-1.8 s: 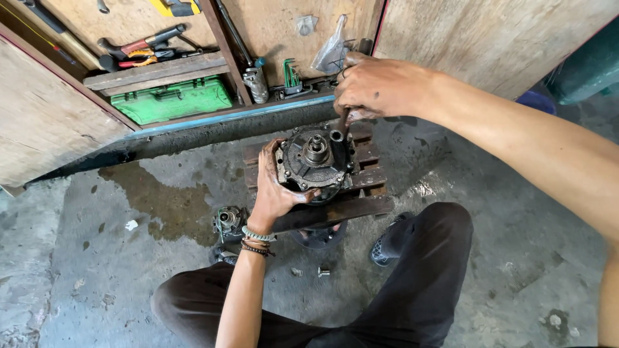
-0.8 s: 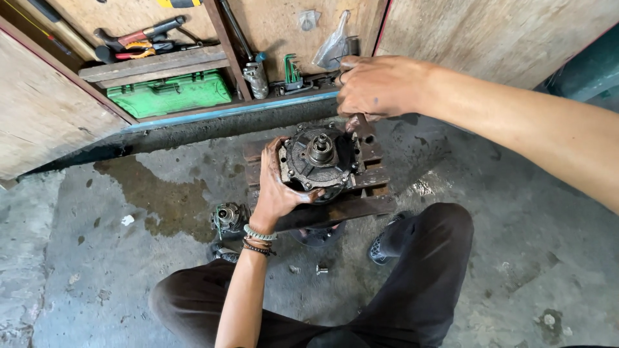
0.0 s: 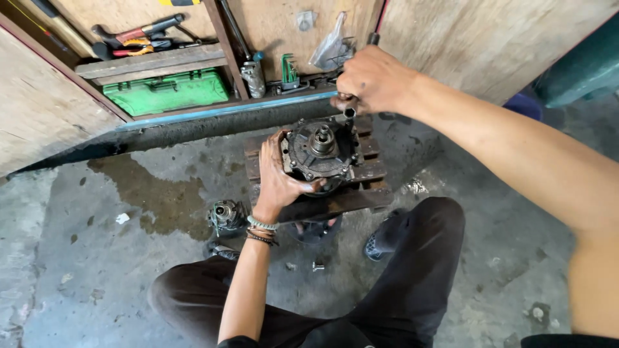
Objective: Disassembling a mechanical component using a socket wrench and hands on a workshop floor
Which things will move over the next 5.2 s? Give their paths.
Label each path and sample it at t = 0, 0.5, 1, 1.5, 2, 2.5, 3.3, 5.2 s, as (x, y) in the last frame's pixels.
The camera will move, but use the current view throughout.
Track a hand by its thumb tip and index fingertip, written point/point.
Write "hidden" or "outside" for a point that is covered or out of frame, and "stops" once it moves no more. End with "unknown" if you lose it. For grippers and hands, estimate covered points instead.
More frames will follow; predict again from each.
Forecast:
metal AC compressor: (320, 156) (323, 159) (329, 155) (329, 155) (329, 155) (328, 158) (315, 171) (320, 165)
Y-shaped socket wrench: (358, 85) (451, 105) (408, 165) (386, 179) (370, 192) stops
left hand: (326, 182)/(289, 132) (326, 187)/(288, 133) (309, 203)/(289, 169) (293, 202)/(288, 185) (309, 197)/(279, 148) (315, 190)/(297, 144) (291, 137)/(298, 154) (277, 132)/(287, 157)
right hand: (341, 94)/(368, 97) (444, 76)/(445, 88) (394, 170)/(398, 152) (378, 179)/(377, 166) (351, 188)/(364, 138) (352, 152)/(337, 143) (342, 157)/(329, 149) (335, 150)/(346, 129)

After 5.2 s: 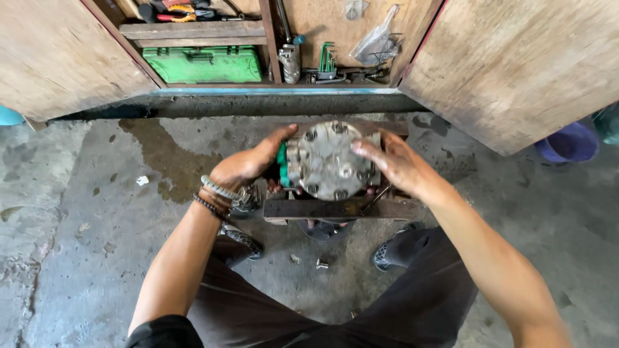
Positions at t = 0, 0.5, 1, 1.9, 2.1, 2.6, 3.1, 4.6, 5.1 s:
metal AC compressor: (332, 161) (333, 146) (336, 147) (335, 142) (336, 141) (334, 142) (337, 141) stops
left hand: (292, 120)/(299, 148) (287, 111)/(303, 111) (297, 112)/(304, 127) (301, 106)/(296, 134) (293, 109)/(294, 129) (285, 124)/(292, 111) (291, 123)/(292, 111) (329, 168)/(322, 136) (331, 172)/(328, 104)
right hand: (349, 149)/(365, 129) (350, 112)/(356, 135) (362, 121)/(359, 129) (363, 115)/(358, 116) (369, 116)/(360, 113) (372, 120)/(360, 114) (374, 121)/(362, 113) (368, 118)/(358, 112) (398, 176)/(400, 152)

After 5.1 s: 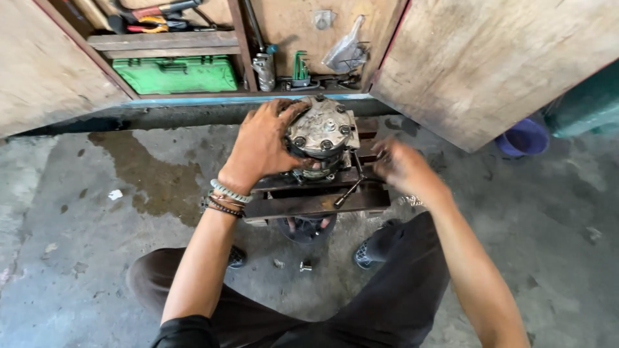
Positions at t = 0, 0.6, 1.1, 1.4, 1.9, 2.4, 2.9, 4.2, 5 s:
Y-shaped socket wrench: (363, 178) (393, 168) (430, 96) (396, 88) (338, 90) (333, 98) (329, 94) (337, 105) (342, 108)
right hand: (376, 170)/(376, 148) (388, 174)/(385, 150) (434, 98)/(428, 89) (397, 91)/(398, 82) (347, 75)/(343, 84) (329, 105)/(327, 98) (351, 108)/(342, 65) (345, 103)/(355, 108) (335, 115)/(351, 123)

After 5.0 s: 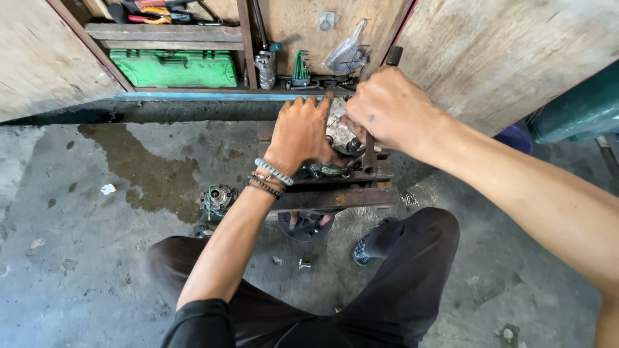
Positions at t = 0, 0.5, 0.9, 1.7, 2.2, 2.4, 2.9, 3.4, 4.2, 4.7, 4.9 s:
Y-shaped socket wrench: (375, 106) (384, 101) (400, 91) (388, 97) (390, 96) (388, 98) (389, 98) (394, 102) (390, 69) (385, 80) (384, 79)
left hand: (330, 154)/(328, 93) (338, 157)/(324, 92) (338, 163)/(321, 91) (337, 164)/(323, 91) (335, 165)/(323, 92) (332, 165)/(324, 93) (340, 165)/(323, 92) (340, 168)/(322, 93) (338, 159)/(315, 90) (341, 168)/(328, 93) (346, 167)/(328, 92)
right hand: (359, 113)/(374, 122) (373, 104)/(386, 107) (398, 90)/(392, 89) (392, 92)/(373, 96) (392, 98)/(381, 101) (388, 99)/(382, 100) (388, 86)/(390, 97) (381, 94)/(403, 106) (395, 62)/(387, 67) (391, 72)/(377, 78) (389, 68)/(392, 72)

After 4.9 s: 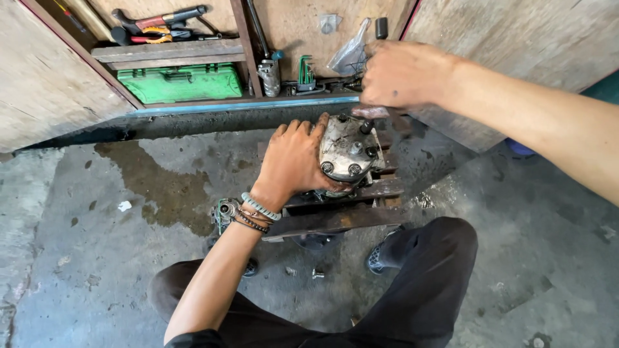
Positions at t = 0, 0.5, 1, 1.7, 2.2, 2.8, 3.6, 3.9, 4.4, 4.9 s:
Y-shaped socket wrench: (383, 92) (378, 92) (396, 101) (393, 91) (364, 82) (364, 90) (362, 87) (364, 89) (355, 77) (345, 84)
left hand: (344, 189)/(321, 110) (347, 189)/(322, 112) (344, 190)/(333, 112) (345, 190)/(332, 109) (339, 192)/(322, 110) (340, 192)/(321, 111) (339, 191)/(319, 113) (340, 191)/(320, 111) (335, 193)/(315, 106) (312, 183)/(314, 125)
right hand: (387, 80)/(391, 84) (376, 101)/(375, 101) (392, 116)/(397, 109) (393, 85)/(391, 88) (373, 76)/(367, 79) (369, 80)/(354, 85) (359, 69)/(377, 76) (351, 81)/(371, 84) (356, 76)/(370, 70) (350, 79)/(346, 84)

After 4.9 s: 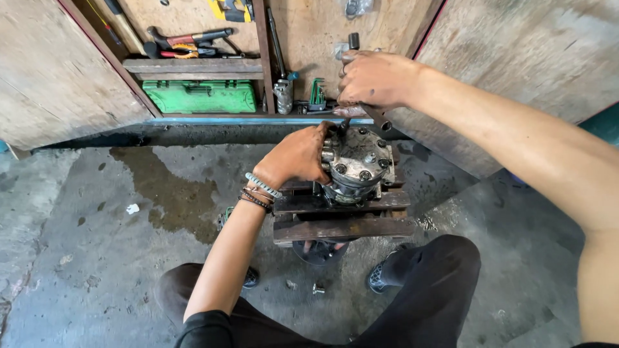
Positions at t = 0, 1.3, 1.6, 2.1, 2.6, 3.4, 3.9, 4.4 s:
metal AC compressor: (356, 164) (353, 163) (353, 165) (352, 167) (355, 167) (353, 175) (353, 174) (352, 180)
Y-shaped socket wrench: (357, 95) (348, 97) (351, 95) (352, 99) (358, 84) (348, 143) (350, 141) (349, 146)
left hand: (324, 181)/(328, 128) (324, 183)/(327, 135) (320, 168)/(329, 135) (316, 167)/(331, 130) (325, 183)/(331, 132) (322, 184)/(328, 139) (328, 188)/(326, 140) (331, 194)/(328, 144)
right hand: (361, 91)/(358, 95) (341, 93)/(355, 99) (348, 86)/(359, 95) (349, 89)/(362, 92) (353, 87)/(366, 87) (334, 150)/(353, 143) (338, 138)/(354, 138) (340, 153)/(356, 151)

